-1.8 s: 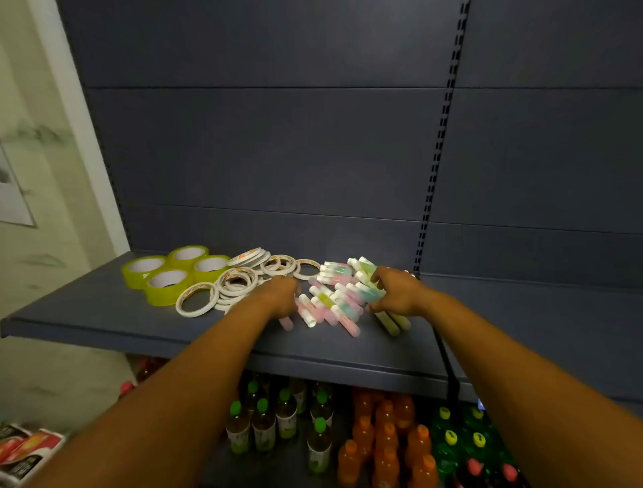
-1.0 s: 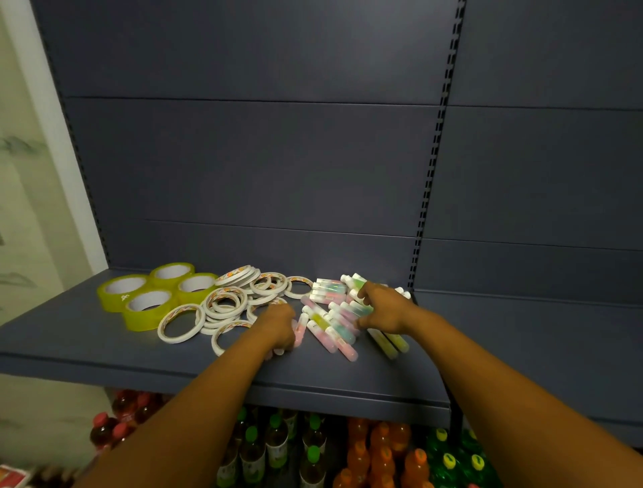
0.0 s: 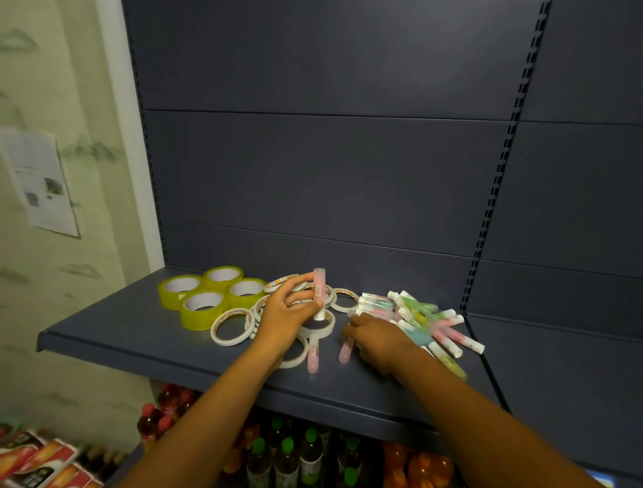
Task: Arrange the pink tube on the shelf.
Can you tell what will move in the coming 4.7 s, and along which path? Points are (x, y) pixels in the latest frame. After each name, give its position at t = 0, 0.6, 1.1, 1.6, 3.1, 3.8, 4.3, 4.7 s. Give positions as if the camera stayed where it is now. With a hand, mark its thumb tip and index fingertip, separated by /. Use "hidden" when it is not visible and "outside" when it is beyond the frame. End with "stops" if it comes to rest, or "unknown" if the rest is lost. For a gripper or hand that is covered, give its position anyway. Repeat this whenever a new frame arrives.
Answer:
pink tube with white base: (320, 292) (323, 290) (563, 348) outside outside outside outside outside
pink tube with white base: (347, 348) (359, 303) outside outside outside outside outside outside
left hand: (324, 301)/(316, 276) (328, 299)/(322, 273) (557, 362)/(550, 330) outside outside outside outside outside
right hand: (356, 343)/(342, 333) (357, 308)/(356, 306) (622, 370)/(623, 342) outside outside outside outside outside

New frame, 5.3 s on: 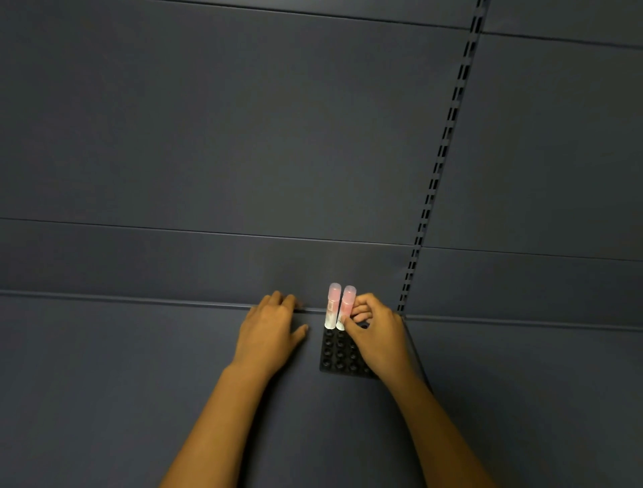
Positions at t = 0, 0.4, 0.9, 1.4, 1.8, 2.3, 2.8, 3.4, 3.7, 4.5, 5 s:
left hand: (310, 319)/(301, 298) (312, 325)/(307, 307) (186, 333)/(186, 306) outside outside outside outside outside outside outside outside
right hand: (342, 316)/(349, 310) (338, 318)/(346, 308) (210, 340)/(228, 300) outside outside outside outside outside outside outside outside

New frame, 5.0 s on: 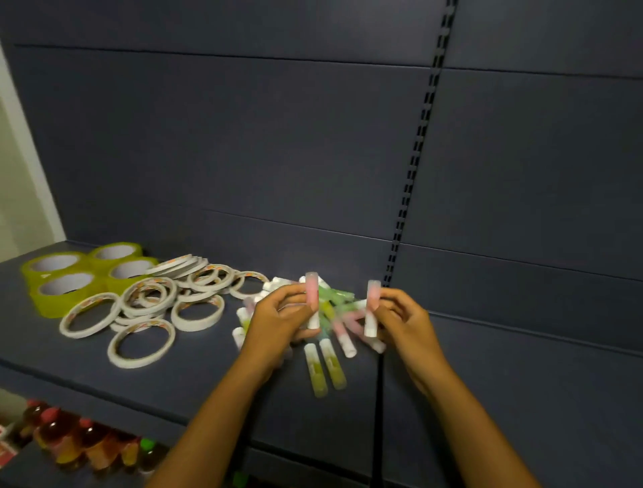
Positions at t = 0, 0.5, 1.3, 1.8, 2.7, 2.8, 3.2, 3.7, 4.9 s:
pink tube with white base: (312, 300) (580, 331) outside outside outside outside outside outside outside
pink tube with white base: (373, 308) outside outside outside outside outside outside outside outside
left hand: (313, 305)/(317, 291) (597, 331)/(592, 322) outside outside outside outside outside outside outside
right hand: (372, 300)/(369, 296) outside outside outside outside outside outside outside outside

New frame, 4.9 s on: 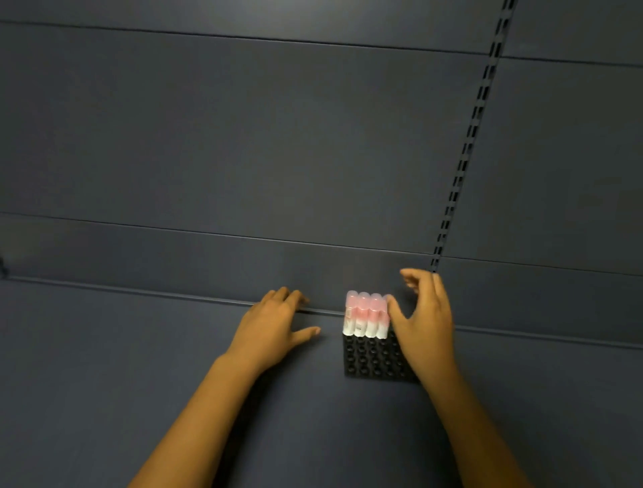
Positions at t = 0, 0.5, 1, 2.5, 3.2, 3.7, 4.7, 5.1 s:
left hand: (320, 326)/(306, 299) (71, 356)/(68, 320) outside outside outside outside outside outside
right hand: (389, 296)/(401, 275) (138, 356)/(156, 312) outside outside outside outside outside outside

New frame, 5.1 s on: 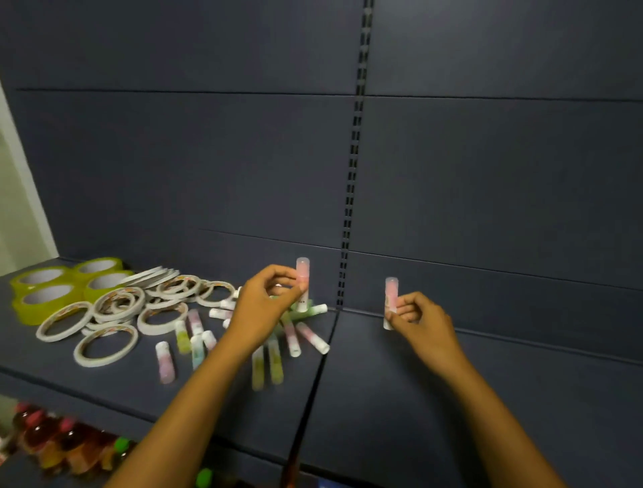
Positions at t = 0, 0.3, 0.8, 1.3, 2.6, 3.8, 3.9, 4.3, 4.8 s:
pink tube with white base: (302, 284) (425, 317) outside outside outside outside outside outside outside
pink tube with white base: (391, 303) (522, 337) outside outside outside outside outside outside outside
left hand: (303, 284)/(297, 280) (428, 321)/(421, 314) outside outside outside outside outside outside outside
right hand: (388, 314)/(393, 309) (515, 350)/(525, 346) outside outside outside outside outside outside outside

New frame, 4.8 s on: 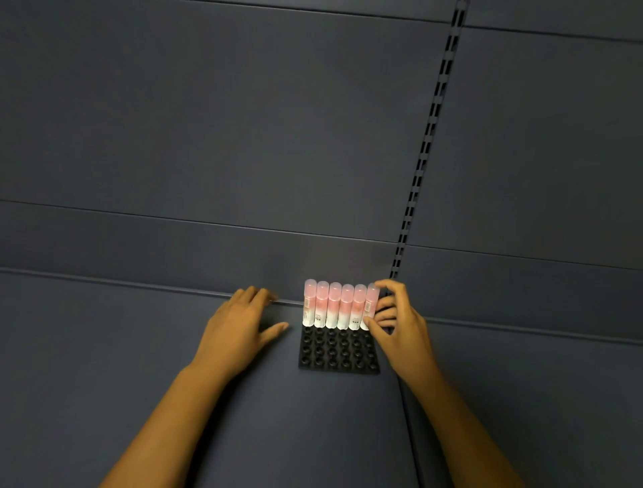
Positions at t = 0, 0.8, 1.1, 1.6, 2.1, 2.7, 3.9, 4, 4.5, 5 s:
left hand: (287, 324)/(274, 301) (293, 322)/(282, 301) (277, 319)/(267, 297) (23, 330)/(18, 297) outside outside outside outside outside outside
right hand: (361, 318)/(372, 288) (360, 322)/(371, 291) (365, 294)/(374, 276) (120, 342)/(136, 303) outside outside outside outside outside outside

